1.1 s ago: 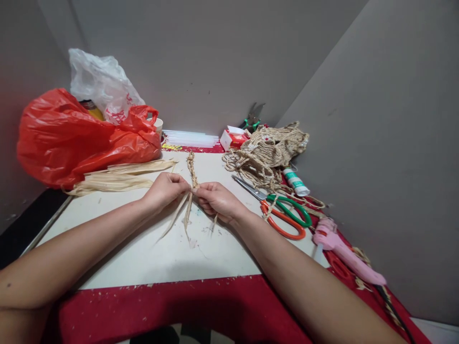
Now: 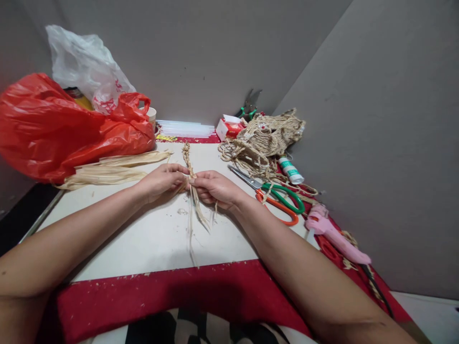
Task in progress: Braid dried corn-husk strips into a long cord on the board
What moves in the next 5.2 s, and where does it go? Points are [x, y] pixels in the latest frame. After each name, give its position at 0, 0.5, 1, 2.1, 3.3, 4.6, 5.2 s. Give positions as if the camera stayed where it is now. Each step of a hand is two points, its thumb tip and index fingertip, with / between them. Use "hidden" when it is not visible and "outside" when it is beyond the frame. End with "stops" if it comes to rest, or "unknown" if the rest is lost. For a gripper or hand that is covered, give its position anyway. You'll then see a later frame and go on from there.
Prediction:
left hand: [189, 179]/[190, 175] [187, 180]/[188, 188] [192, 182]/[186, 187] [188, 183]/[182, 189] [194, 186]/[189, 191] [186, 205]/[188, 204] [192, 186]/[187, 194]
right hand: [188, 182]/[198, 187] [189, 183]/[194, 189] [189, 185]/[195, 192] [193, 188]/[197, 199] [189, 181]/[199, 193] [187, 189]/[198, 192] [187, 185]/[191, 191]

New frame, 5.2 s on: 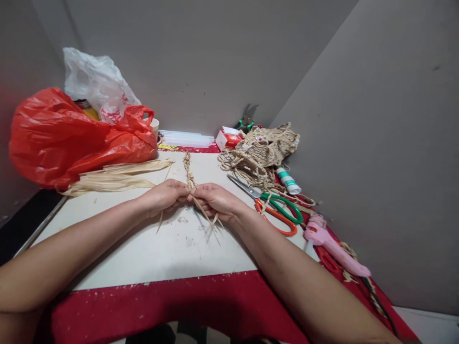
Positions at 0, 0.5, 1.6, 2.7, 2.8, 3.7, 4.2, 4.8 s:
wide corn-husk strip: hidden hidden hidden hidden hidden [129, 164] [157, 212] [167, 192]
left hand: [193, 195]/[189, 202] [190, 193]/[188, 202] [193, 195]/[187, 199] [191, 199]/[190, 205] [181, 196]/[176, 203] [132, 158]/[132, 159] [162, 184]/[155, 190] [175, 183]/[172, 184]
right hand: [188, 194]/[192, 200] [191, 197]/[191, 205] [202, 189]/[208, 202] [188, 189]/[197, 199] [190, 189]/[203, 196] stops

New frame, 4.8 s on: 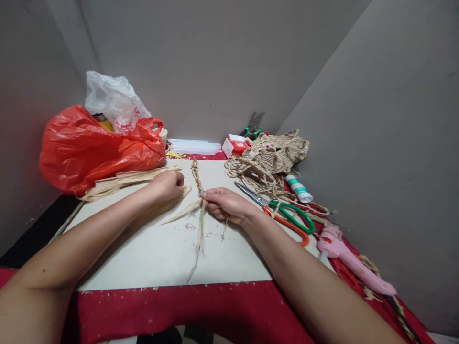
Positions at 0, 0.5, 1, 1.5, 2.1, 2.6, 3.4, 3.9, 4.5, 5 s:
wide corn-husk strip: [176, 198] [168, 222] [169, 227] [176, 235] [157, 188] [104, 198] stops
narrow corn-husk strip: hidden hidden hidden hidden [187, 205] [163, 217] [179, 221] [194, 204] [165, 219] [171, 229]
left hand: [183, 189]/[180, 190] [196, 199]/[201, 192] [204, 198]/[197, 200] [203, 199]/[197, 201] [174, 143]/[177, 148] [134, 171]/[125, 164] [157, 235]/[139, 241] [201, 208]/[187, 204] [204, 202]/[194, 197] [202, 199]/[195, 198]

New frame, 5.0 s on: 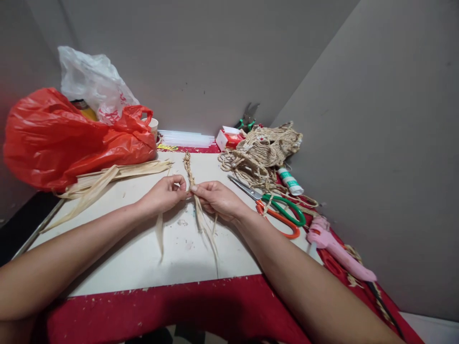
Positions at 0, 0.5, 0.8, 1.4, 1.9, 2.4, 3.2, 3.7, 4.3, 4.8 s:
narrow corn-husk strip: [160, 227] [158, 229] [156, 229] [159, 227] [165, 229] [174, 237] [179, 247] [185, 246] [204, 239] [205, 242]
left hand: [193, 195]/[186, 194] [189, 194]/[185, 193] [186, 195]/[182, 198] [184, 198]/[181, 201] [184, 197]/[181, 199] [185, 198]/[185, 195] [185, 202]/[189, 177] [195, 220]/[193, 188] [187, 197]/[184, 206] [188, 198]/[184, 206]
right hand: [190, 189]/[194, 198] [190, 190]/[192, 199] [186, 195]/[194, 207] [184, 200]/[193, 206] [181, 197]/[191, 196] [185, 196]/[193, 195] [187, 198]/[195, 198] [189, 194]/[195, 194] [185, 195]/[193, 194] [185, 200]/[190, 199]

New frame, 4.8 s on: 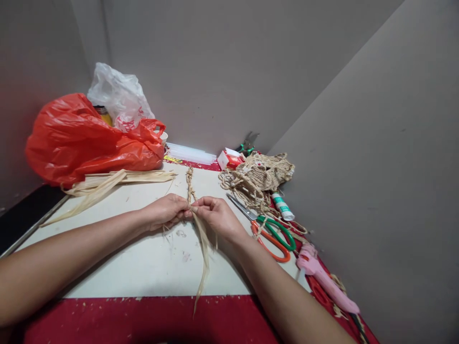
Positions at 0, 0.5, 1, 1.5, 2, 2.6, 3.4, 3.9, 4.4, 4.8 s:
narrow corn-husk strip: [204, 253] [204, 252] [206, 257] [217, 270] [226, 255] [232, 253] [222, 258] [209, 258] [207, 253] [214, 253]
left hand: [192, 209]/[188, 215] [189, 210]/[186, 218] [191, 212]/[185, 220] [197, 213]/[187, 219] [199, 212]/[188, 218] [198, 213]/[188, 220] [190, 214]/[184, 222] [185, 222]/[182, 223] [188, 203]/[188, 208] [192, 210]/[190, 218]
right hand: [190, 210]/[193, 209] [194, 212]/[189, 215] [193, 216]/[198, 226] [189, 228]/[197, 242] [191, 206]/[198, 223] [191, 216]/[194, 222] [190, 212]/[196, 218] [190, 212]/[203, 221] [190, 208]/[193, 215] [191, 209]/[192, 217]

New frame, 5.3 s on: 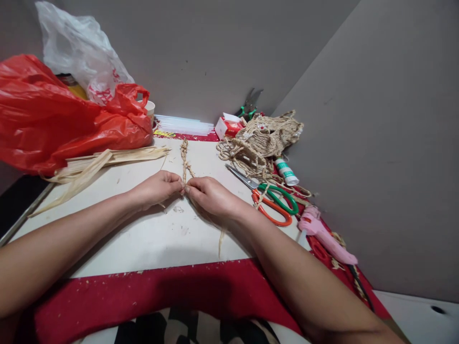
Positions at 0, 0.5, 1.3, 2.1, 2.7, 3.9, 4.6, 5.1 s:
wide corn-husk strip: [79, 182] [79, 182] [79, 182] [79, 182] [79, 182] [156, 215] [158, 216] [165, 216]
narrow corn-husk strip: [222, 234] [228, 232] [206, 247] [175, 236] [181, 232] [171, 225] [177, 230] [177, 228]
left hand: [186, 187]/[183, 195] [185, 189]/[181, 196] [187, 190]/[181, 195] [190, 190]/[188, 198] [169, 185]/[166, 191] [168, 188]/[177, 174] [172, 183]/[170, 175] [179, 186]/[174, 178]
right hand: [188, 189]/[189, 199] [188, 194]/[195, 204] [185, 200]/[186, 210] [179, 182]/[192, 198] [179, 180]/[197, 191] [180, 178]/[193, 191] stops

